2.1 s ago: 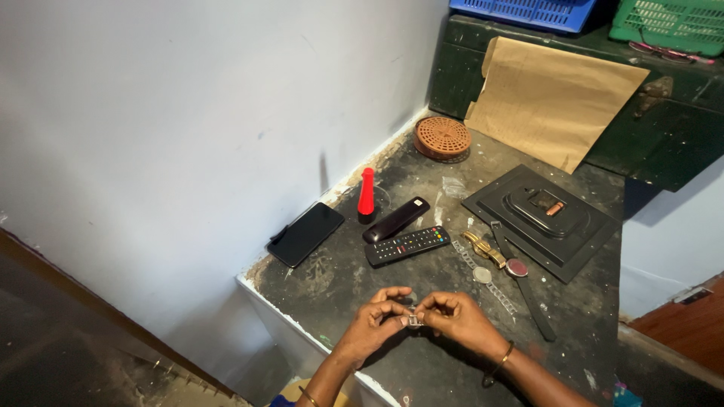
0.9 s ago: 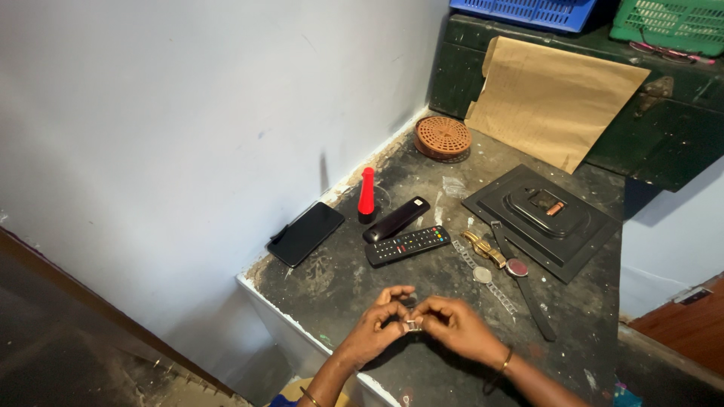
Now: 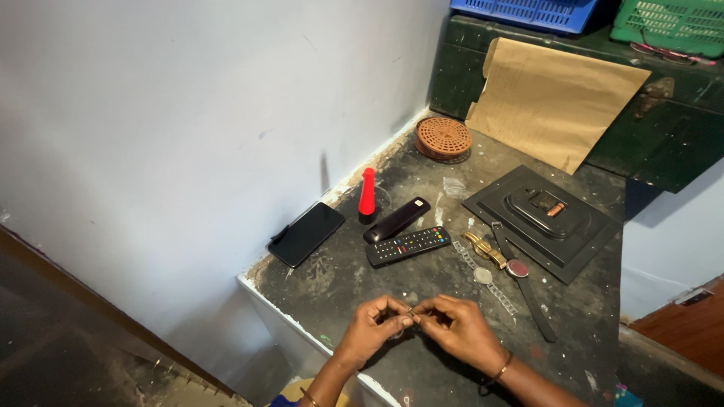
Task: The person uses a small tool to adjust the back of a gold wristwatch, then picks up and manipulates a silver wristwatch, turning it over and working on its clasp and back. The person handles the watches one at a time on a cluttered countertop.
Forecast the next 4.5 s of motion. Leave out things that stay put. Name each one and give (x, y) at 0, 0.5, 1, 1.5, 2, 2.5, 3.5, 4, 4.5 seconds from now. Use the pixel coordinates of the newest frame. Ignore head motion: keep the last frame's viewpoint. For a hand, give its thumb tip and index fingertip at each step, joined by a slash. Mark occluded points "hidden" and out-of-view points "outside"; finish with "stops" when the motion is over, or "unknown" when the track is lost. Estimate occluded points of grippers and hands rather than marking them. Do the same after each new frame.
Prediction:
left hand: (408, 319)/(408, 315) (409, 322)/(409, 319) (411, 327)/(410, 322) (410, 327)/(410, 325) (410, 321)/(409, 319) (407, 320)/(408, 322) (413, 321)/(409, 325) (404, 310)/(403, 313) (373, 289)/(382, 294)
right hand: (419, 321)/(419, 311) (423, 318)/(419, 311) (424, 328)/(419, 316) (425, 330)/(421, 321) (430, 313)/(415, 300) (419, 326)/(408, 310) (418, 321)/(418, 315) (431, 311)/(426, 299) (420, 314)/(427, 304)

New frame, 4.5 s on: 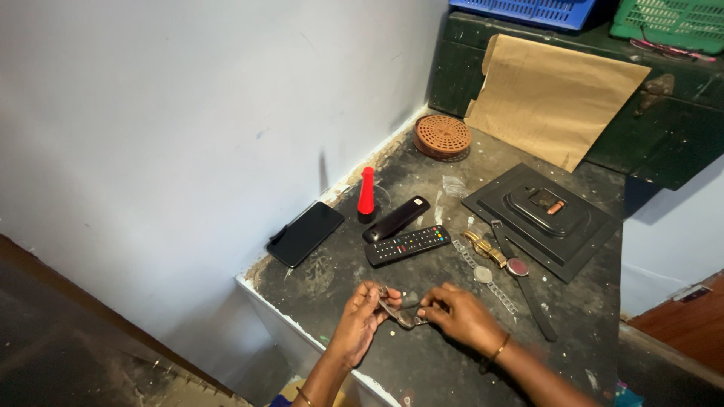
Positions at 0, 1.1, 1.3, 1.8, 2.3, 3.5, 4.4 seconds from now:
silver metal-band wristwatch: (405, 320) (413, 340) (418, 333) (415, 314) (406, 310) (417, 320) (420, 327)
left hand: (373, 289)/(382, 293) (376, 290)/(389, 298) (380, 292)/(396, 292) (416, 332)/(414, 313) (402, 311)/(407, 310) (418, 327)/(408, 312) (421, 335)/(409, 312)
right hand: (421, 314)/(428, 304) (408, 340)/(405, 333) (417, 324)/(412, 320) (423, 305)/(415, 300) (419, 313)/(406, 299) (419, 322)/(403, 315) (420, 325)/(406, 319)

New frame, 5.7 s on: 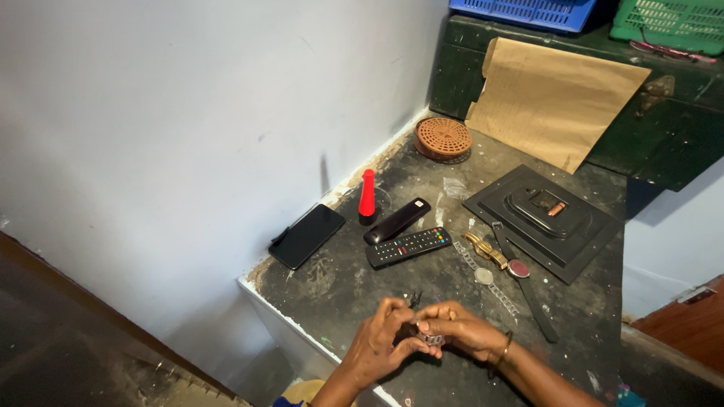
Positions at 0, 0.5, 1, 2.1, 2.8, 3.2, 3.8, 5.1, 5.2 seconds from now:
silver metal-band wristwatch: (427, 335) (426, 336) (426, 335) (425, 338) (414, 323) (407, 316) (414, 325) (422, 333) (420, 330)
left hand: (425, 344)/(412, 314) (426, 349)/(412, 321) (426, 349)/(415, 321) (426, 352)/(421, 323) (422, 337)/(416, 305) (420, 336)/(404, 298) (427, 342)/(406, 314) (423, 347)/(416, 318) (423, 347)/(414, 332)
right hand: (422, 325)/(408, 325) (422, 326)/(413, 332) (424, 324)/(414, 330) (422, 328)/(413, 332) (425, 311)/(421, 331) (423, 317)/(411, 311) (420, 310)/(410, 314) (419, 312)/(418, 324) (420, 310)/(418, 321)

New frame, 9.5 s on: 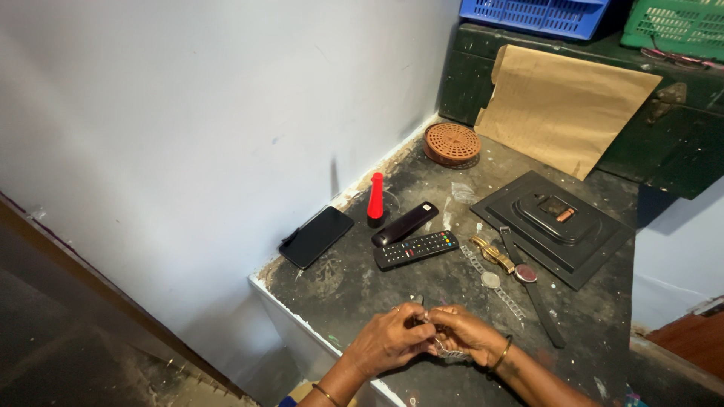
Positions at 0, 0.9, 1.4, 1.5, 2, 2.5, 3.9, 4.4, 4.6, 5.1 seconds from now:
silver metal-band wristwatch: (433, 333) (432, 334) (431, 326) (431, 327) (429, 323) (428, 307) (467, 299) (463, 304) (463, 302) (448, 300)
left hand: (435, 350)/(430, 332) (433, 348)/(422, 333) (432, 344)/(425, 309) (432, 344)/(424, 310) (430, 340)/(417, 324) (438, 329)/(421, 298) (476, 312)/(460, 290) (475, 317)/(455, 295) (476, 314)/(452, 292) (458, 315)/(439, 293)
right hand: (427, 314)/(422, 327) (428, 315)/(422, 326) (428, 308)/(422, 318) (428, 307)/(420, 317) (427, 306)/(423, 319) (439, 293)/(431, 298) (479, 300)/(471, 288) (474, 304)/(467, 295) (473, 302)/(466, 295) (459, 297)/(451, 287)

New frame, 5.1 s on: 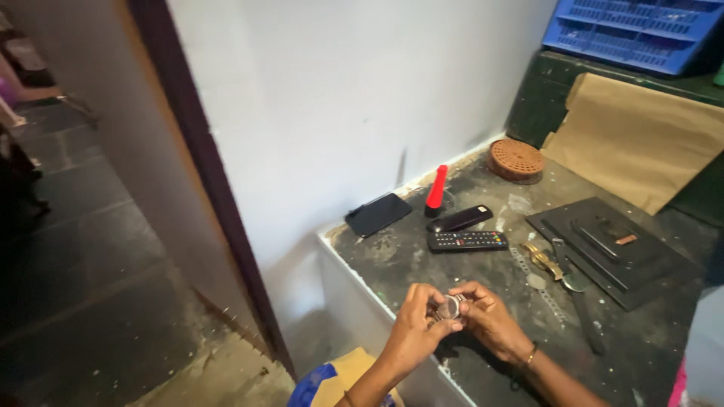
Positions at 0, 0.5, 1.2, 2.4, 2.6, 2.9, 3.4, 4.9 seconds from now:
silver metal-band wristwatch: (449, 308) (425, 310) (427, 308) (426, 309) (426, 310) (426, 311) (427, 312) (428, 316)
left hand: (459, 325)/(440, 301) (431, 324)/(422, 293) (417, 320)/(415, 285) (421, 318)/(419, 307) (422, 320)/(419, 308) (420, 322)/(422, 306) (425, 324)/(422, 309) (426, 327)/(424, 310)
right hand: (460, 305)/(453, 294) (439, 311)/(434, 296) (439, 313)/(430, 306) (434, 320)/(429, 309) (434, 321)/(429, 312) (434, 320)/(429, 314) stops

